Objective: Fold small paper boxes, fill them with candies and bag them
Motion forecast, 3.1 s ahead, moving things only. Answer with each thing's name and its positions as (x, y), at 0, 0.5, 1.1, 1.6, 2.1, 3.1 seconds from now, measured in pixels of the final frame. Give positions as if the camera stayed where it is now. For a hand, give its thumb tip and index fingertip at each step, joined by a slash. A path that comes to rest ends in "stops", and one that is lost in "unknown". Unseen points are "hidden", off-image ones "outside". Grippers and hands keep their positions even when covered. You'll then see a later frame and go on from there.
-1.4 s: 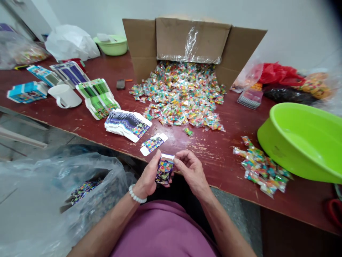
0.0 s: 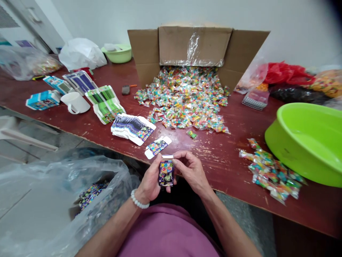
right hand: (174, 161)/(175, 160) (173, 163)/(169, 158) (171, 165)/(172, 157) (171, 162)/(172, 162) (172, 164)/(170, 165) (166, 174)/(164, 168)

